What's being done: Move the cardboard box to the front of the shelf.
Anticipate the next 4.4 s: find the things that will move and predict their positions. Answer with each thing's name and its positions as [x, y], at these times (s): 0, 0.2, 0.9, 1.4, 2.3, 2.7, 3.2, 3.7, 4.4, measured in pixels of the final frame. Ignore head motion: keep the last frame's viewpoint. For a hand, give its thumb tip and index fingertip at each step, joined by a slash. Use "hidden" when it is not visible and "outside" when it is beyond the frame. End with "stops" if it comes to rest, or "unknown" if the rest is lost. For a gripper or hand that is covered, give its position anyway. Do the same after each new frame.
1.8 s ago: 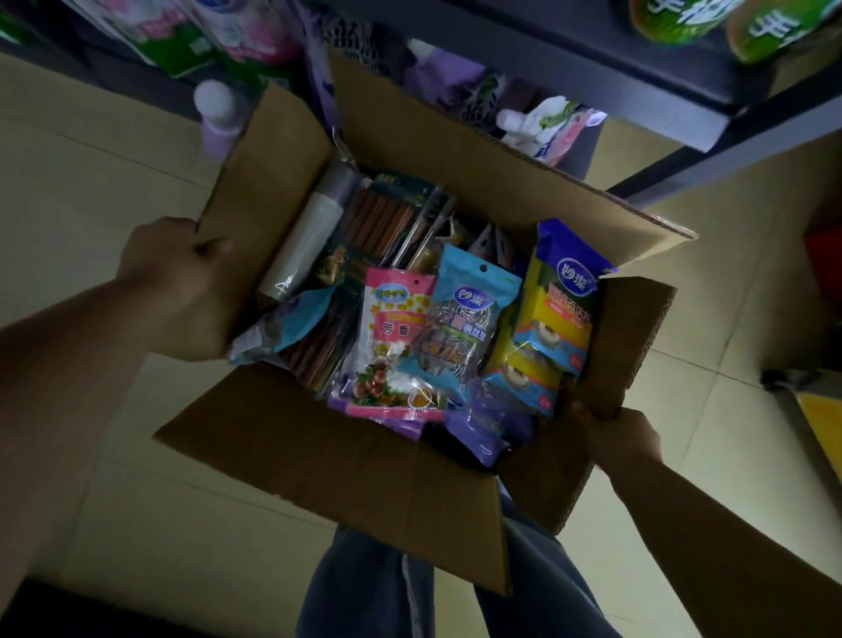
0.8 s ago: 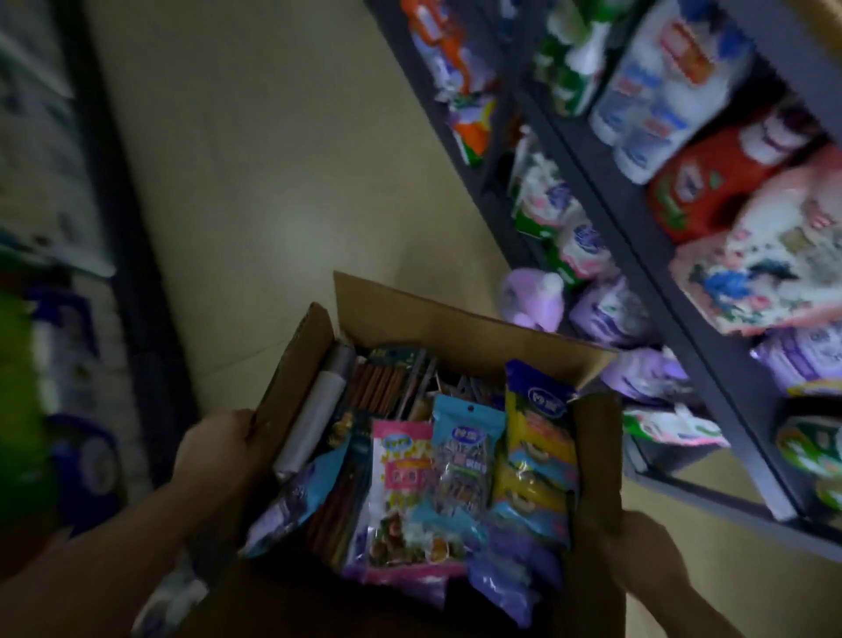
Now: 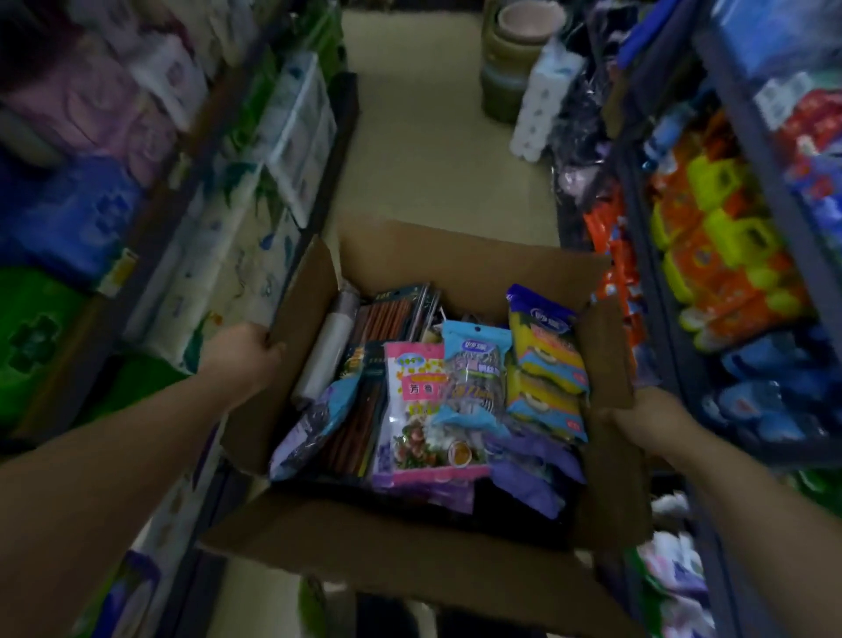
open cardboard box: [432, 414] [438, 302] [417, 62] outside outside outside outside outside outside
light blue steel scourer pack: [472, 378] [472, 378] [472, 378] [472, 378] [472, 378] [472, 378] [472, 378] [472, 378] outside
left hand: [280, 338]/[263, 354] [291, 244]/[276, 260] [318, 7]/[308, 16] outside outside outside outside outside outside
right hand: [596, 411]/[609, 424] [585, 283]/[606, 291] [525, 41]/[534, 49] outside outside outside outside outside outside

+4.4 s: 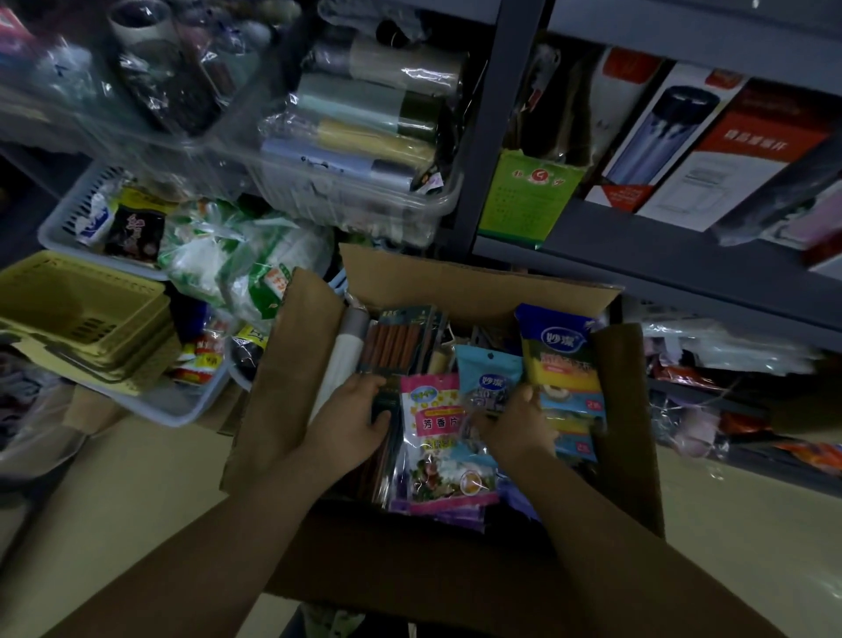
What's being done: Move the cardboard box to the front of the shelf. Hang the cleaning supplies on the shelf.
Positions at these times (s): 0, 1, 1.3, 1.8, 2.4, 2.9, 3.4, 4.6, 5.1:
light blue steel scourer pack: [487, 399] [447, 367] [386, 257] [361, 346] [344, 380] [323, 380] [282, 343] [237, 374] [282, 317]
light blue steel scourer pack: [332, 463] [332, 463] [332, 463] [332, 463] [332, 463] [332, 463] [332, 463] [362, 384] [361, 314]
pink fragrance tablet packet: [442, 443] [442, 443] [442, 443] [443, 444] [434, 473] [437, 486] [463, 428] [447, 437] [447, 437]
left hand: [389, 404]/[389, 376] [455, 379]/[450, 347] [397, 244]/[382, 223] [381, 349]/[373, 317] [363, 382]/[361, 360] [342, 379]/[341, 357] [295, 340]/[291, 324] [241, 367]/[236, 350] [323, 301]/[315, 266]
right hand: [475, 406]/[520, 389] [437, 406]/[452, 355] [374, 295]/[388, 234] [467, 426]/[484, 426] [438, 466]/[506, 467] [428, 480]/[447, 468] [459, 423]/[468, 411] [355, 325]/[351, 326] [330, 228]/[338, 239]

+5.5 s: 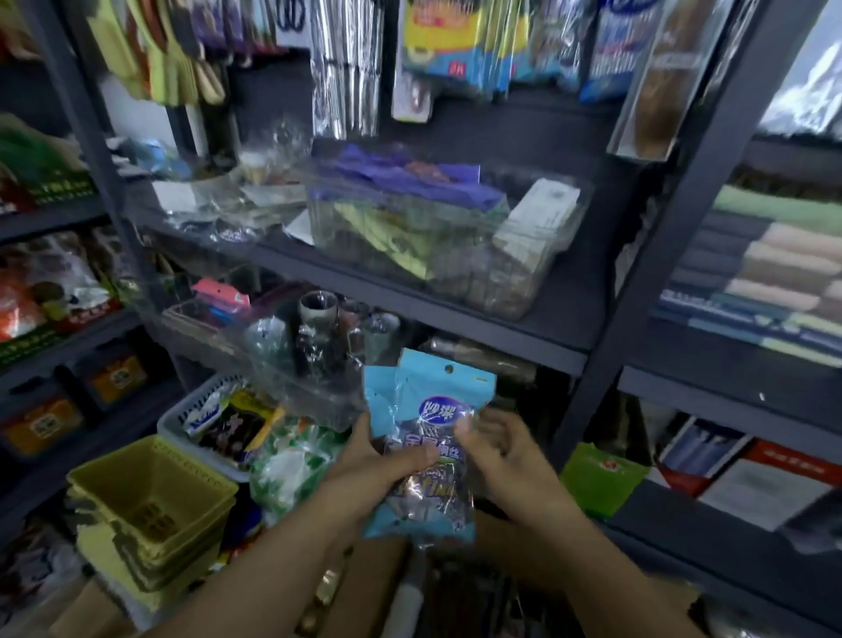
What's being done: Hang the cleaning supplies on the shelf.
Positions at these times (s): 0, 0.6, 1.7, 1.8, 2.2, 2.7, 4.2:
light blue steel scourer pack: [380, 441] [382, 208] [420, 22] [417, 22] [412, 26] [397, 26] outside
light blue steel scourer pack: [437, 445] [415, 143] outside outside outside outside hidden
left hand: [449, 456]/[415, 406] [396, 221]/[404, 207] [421, 31]/[417, 19] [417, 33]/[414, 21] [414, 33]/[412, 22] [401, 44]/[401, 27] [402, 63]/[409, 59]
right hand: [450, 424]/[468, 411] [450, 206]/[470, 176] outside outside outside outside outside

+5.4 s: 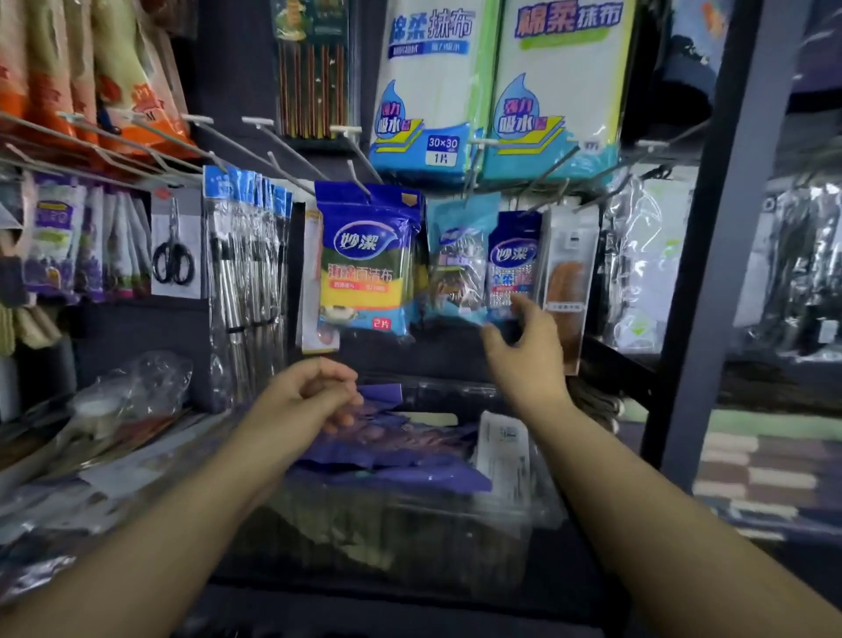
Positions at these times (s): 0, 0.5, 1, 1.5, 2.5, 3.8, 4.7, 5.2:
left hand: [349, 385]/[359, 381] outside outside outside outside outside outside outside
right hand: [485, 322]/[510, 293] outside outside outside outside outside outside outside

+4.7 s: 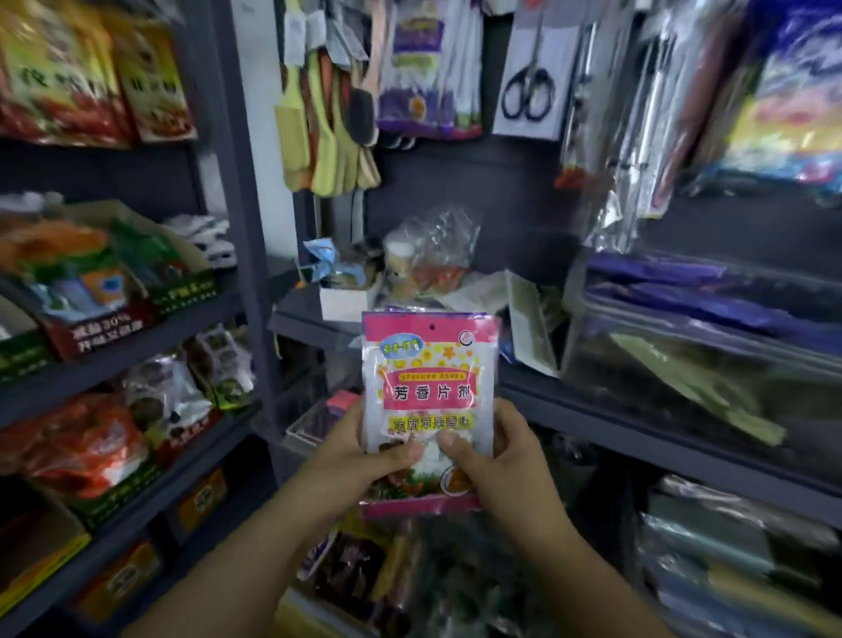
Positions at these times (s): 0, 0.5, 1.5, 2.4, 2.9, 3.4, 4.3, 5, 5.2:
pink fragrance tablet packet: [428, 413] [366, 283] [386, 155] [380, 40] [392, 53] [416, 62] hidden hidden hidden
purple fragrance tablet packet: hidden [294, 244] [311, 182] [282, 171] [272, 175] [290, 189] [388, 72] [391, 31] [395, 36]
purple fragrance tablet packet: hidden hidden hidden [274, 76] [276, 90] [293, 100] [305, 165] [286, 157] [286, 156]
left hand: [422, 442]/[411, 394] [362, 303]/[357, 271] [309, 174]/[322, 168] [271, 154]/[274, 152] [262, 162]/[268, 158] [280, 177]/[282, 169] [286, 149]/[299, 155] [266, 141]/[280, 145] [264, 140]/[279, 144]
right hand: [439, 432]/[456, 398] [393, 225]/[410, 244] [425, 89]/[414, 90] outside outside/[438, 18] [429, 76]/[462, 77] [409, 65]/[411, 101] [413, 16]/[409, 38] [416, 24]/[416, 56]

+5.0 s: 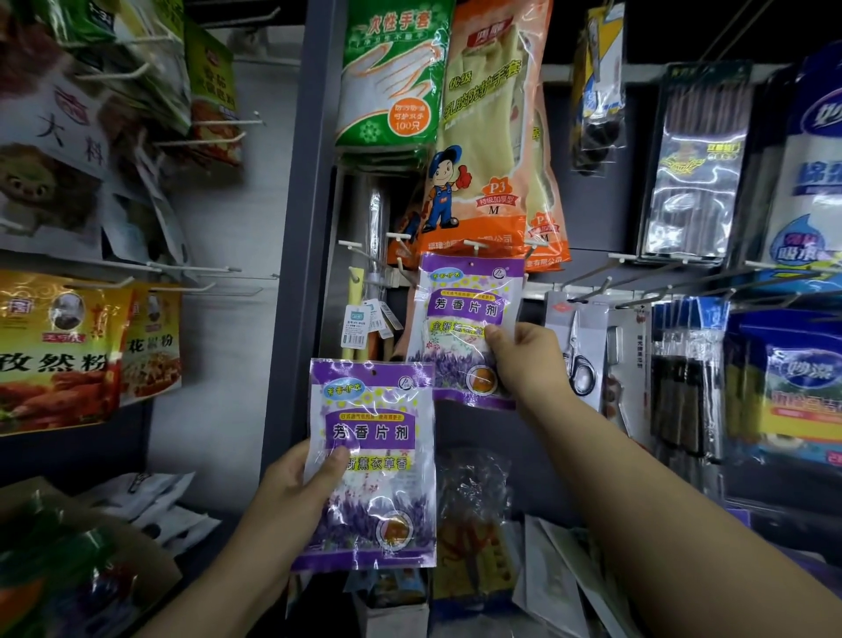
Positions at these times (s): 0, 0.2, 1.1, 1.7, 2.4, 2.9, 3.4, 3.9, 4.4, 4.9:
purple fragrance tablet packet: [370, 463] [370, 463] [355, 467] [345, 461] [344, 460] [345, 466] [332, 480] [339, 485] [342, 486] [348, 486]
left hand: [348, 448]/[358, 447] [347, 448]/[358, 446] [333, 451]/[342, 449] [338, 432]/[338, 436] [319, 443]/[333, 440] [322, 443]/[331, 442] [309, 458]/[320, 456] [319, 462]/[328, 458] [322, 460]/[328, 458] [330, 467]/[339, 459]
right hand: [489, 323]/[481, 336] [488, 327]/[484, 348] [494, 323]/[488, 337] [490, 316]/[489, 333] [496, 313]/[507, 306] [504, 318]/[488, 274] [505, 339]/[490, 285] [471, 317]/[492, 273] [471, 311]/[482, 264] [481, 322]/[489, 267]

